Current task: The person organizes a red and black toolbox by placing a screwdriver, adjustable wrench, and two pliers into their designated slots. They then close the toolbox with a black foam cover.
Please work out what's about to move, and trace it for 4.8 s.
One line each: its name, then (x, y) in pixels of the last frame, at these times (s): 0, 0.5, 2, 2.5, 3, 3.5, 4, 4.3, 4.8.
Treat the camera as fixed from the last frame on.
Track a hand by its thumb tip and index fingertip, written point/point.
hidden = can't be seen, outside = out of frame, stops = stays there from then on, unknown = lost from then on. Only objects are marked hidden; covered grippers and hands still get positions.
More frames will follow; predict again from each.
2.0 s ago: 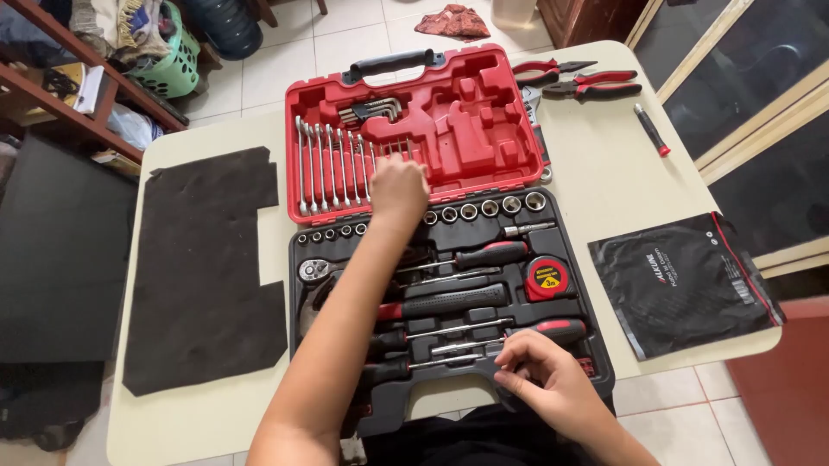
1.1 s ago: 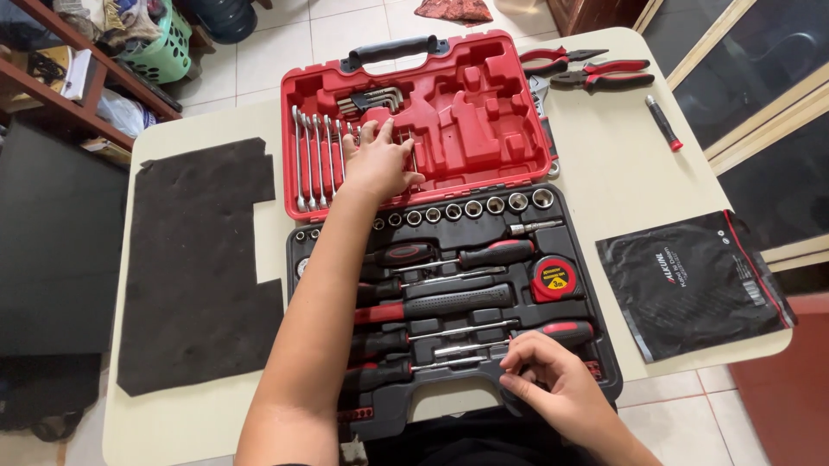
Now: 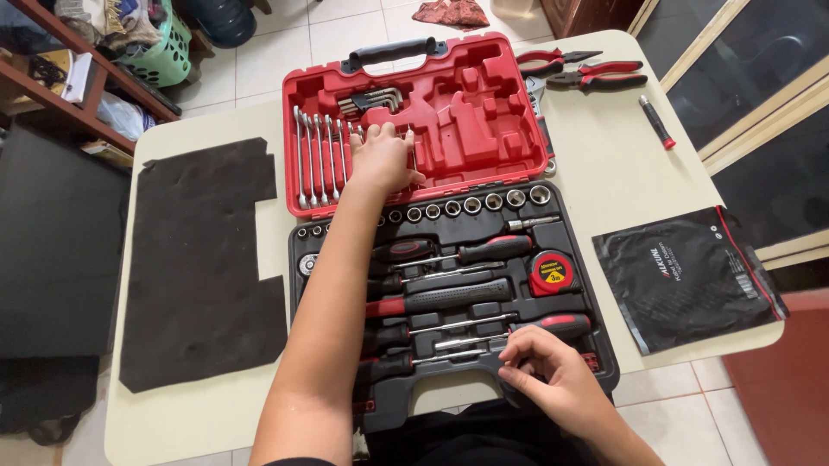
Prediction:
left hand: (426, 183)/(413, 135) (427, 184)/(405, 161) (430, 217)/(413, 173) (451, 316)/(440, 268) (443, 371)/(427, 330) (437, 364)/(428, 331) (436, 363)/(428, 327) stops
right hand: (502, 369)/(504, 364) (503, 369)/(504, 364) (501, 366)/(502, 361) (499, 367)/(500, 362) (499, 367)/(500, 362) (491, 372)/(494, 369) (535, 304)/(537, 298) (584, 220)/(588, 216) (647, 137)/(664, 117)

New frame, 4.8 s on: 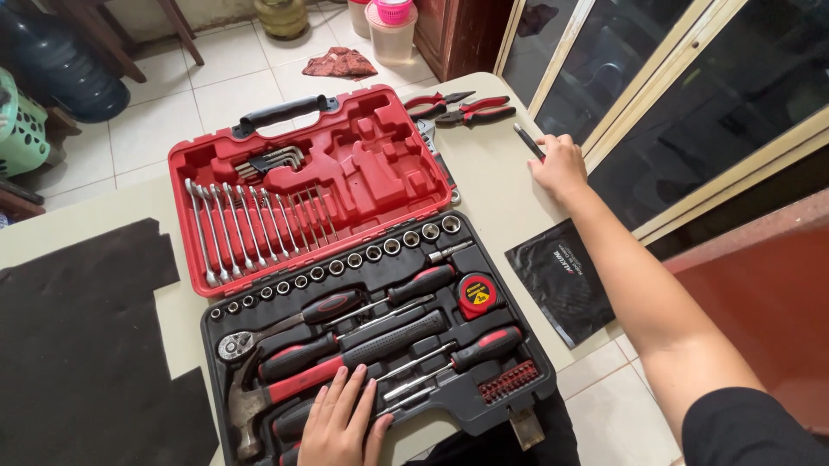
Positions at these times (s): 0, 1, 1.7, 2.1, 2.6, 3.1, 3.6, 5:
small black screwdriver with red cap: (532, 145) (528, 145) (510, 232) (507, 289) (495, 350) (491, 381) (484, 378) (428, 377)
left hand: (388, 415)/(374, 384) (390, 415)/(374, 385) (388, 414)/(376, 384) (389, 413)/(376, 381) (390, 414)/(377, 383) (389, 413)/(377, 383) (391, 415)/(378, 385) (448, 415)/(424, 382)
right hand: (530, 160)/(538, 142) (530, 153)/(532, 148) (517, 245)/(505, 231) (511, 306)/(487, 288) (493, 357)/(467, 351) (498, 397)/(471, 372) (487, 390)/(463, 367) (433, 392)/(431, 364)

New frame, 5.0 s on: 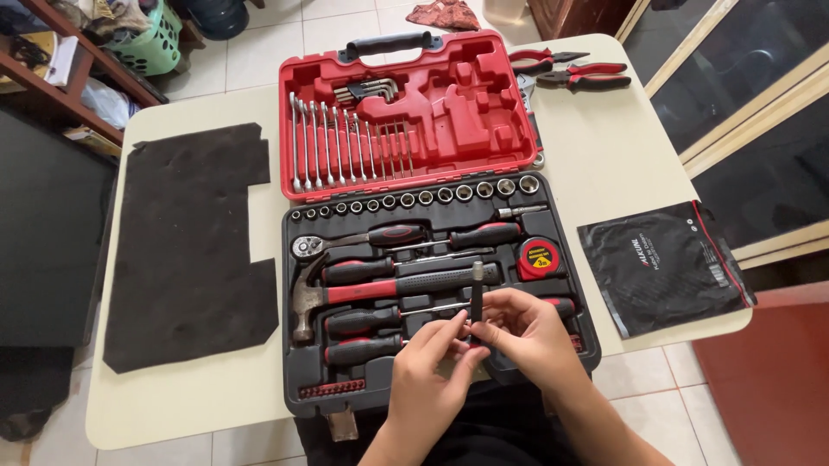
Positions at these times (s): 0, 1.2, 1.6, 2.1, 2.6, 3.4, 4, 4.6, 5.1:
small black screwdriver with red cap: (475, 304) (416, 148) stops
left hand: (484, 349)/(468, 312) (422, 172)/(416, 142) (403, 161)/(405, 164) (436, 152)/(417, 125) (438, 160)/(425, 131) (436, 158)/(427, 124) (435, 158)/(425, 124) (437, 168)/(420, 133) (443, 236)/(430, 187)
right hand: (472, 329)/(477, 305) (519, 335)/(515, 325) (522, 337)/(517, 326) (523, 335)/(518, 325) (521, 334)/(516, 324) (518, 335)/(514, 324) (515, 340)/(511, 329) (508, 345)/(506, 334) (505, 345)/(504, 334)

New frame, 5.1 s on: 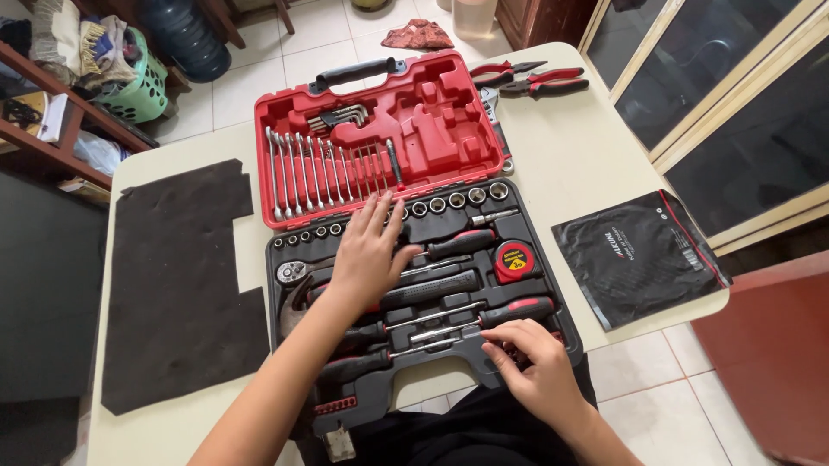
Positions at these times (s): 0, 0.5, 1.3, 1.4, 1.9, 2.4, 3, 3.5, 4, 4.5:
left hand: (420, 247)/(403, 202) (414, 340)/(397, 289) (420, 359)/(392, 312) (419, 358)/(392, 311) (417, 358)/(391, 311) (418, 350)/(388, 299) (380, 260)/(339, 226) stops
right hand: (485, 347)/(483, 336) (483, 345)/(481, 333) (460, 358)/(462, 334) (453, 371)/(455, 331) (459, 371)/(457, 330) (502, 182)/(512, 155) (492, 135)/(498, 122) (493, 142)/(507, 121) (491, 148)/(496, 137) (507, 146)/(501, 143)

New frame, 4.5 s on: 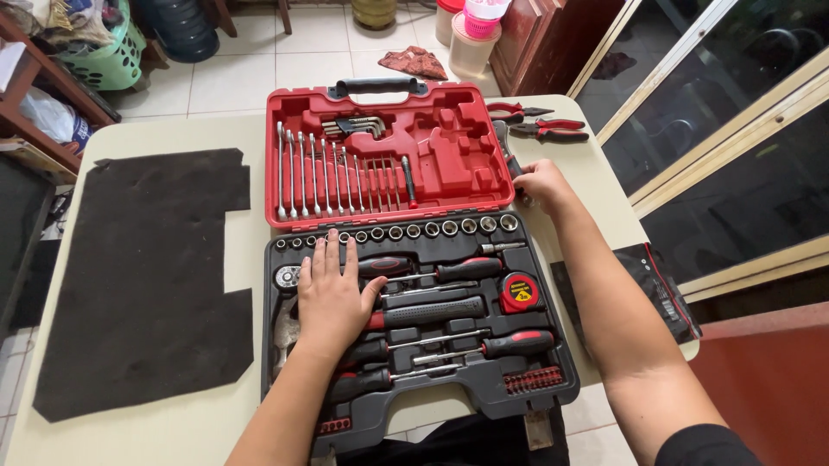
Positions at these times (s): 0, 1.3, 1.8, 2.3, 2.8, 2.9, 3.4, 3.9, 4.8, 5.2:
adjustable wrench with black and red handle: (512, 162) (508, 246) (487, 311) (487, 267) (474, 237) (471, 237) (466, 233) (462, 234) (454, 238) (442, 249)
left hand: (387, 281)/(350, 242) (385, 279)/(351, 242) (381, 278)/(351, 241) (385, 279)/(352, 242) (385, 280)/(354, 243) (385, 280)/(354, 243) (385, 280)/(354, 243) (385, 280)/(354, 243) (386, 281)/(355, 246) (410, 292)/(404, 259)
right hand: (514, 186)/(507, 182) (506, 306)/(496, 266) (477, 372)/(462, 329) (473, 311)/(463, 274) (461, 274)/(455, 246) (457, 274)/(451, 246) (454, 267)/(447, 243) (451, 267)/(445, 243) (446, 270)/(440, 246) (436, 285)/(427, 255)

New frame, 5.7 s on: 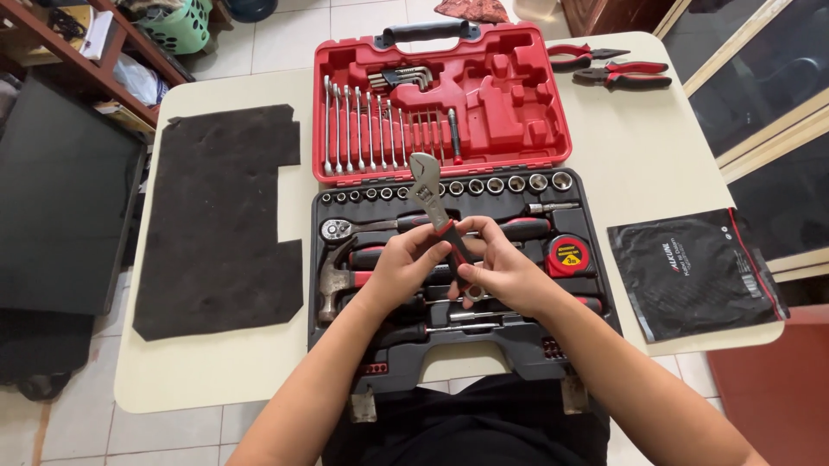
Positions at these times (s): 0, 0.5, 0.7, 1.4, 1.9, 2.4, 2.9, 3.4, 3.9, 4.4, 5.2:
adjustable wrench with black and red handle: (444, 228) (420, 214) (400, 201) (393, 194) (445, 148) (457, 112) (475, 104) (481, 104) (479, 104) (483, 110) (485, 108)
left hand: (450, 243)/(457, 227) (429, 224)/(437, 214) (404, 213)/(415, 200) (394, 207)/(406, 192) (448, 153)/(455, 153) (460, 113)/(453, 112) (477, 106)/(470, 108) (488, 112)/(478, 110) (479, 97)/(469, 93) (486, 119)/(472, 104) (502, 122)/(482, 83)
right hand: (457, 267)/(452, 227) (457, 262)/(459, 212) (475, 243)/(480, 205) (481, 251)/(477, 230) (473, 268)/(474, 255) (471, 275)/(474, 265) stops

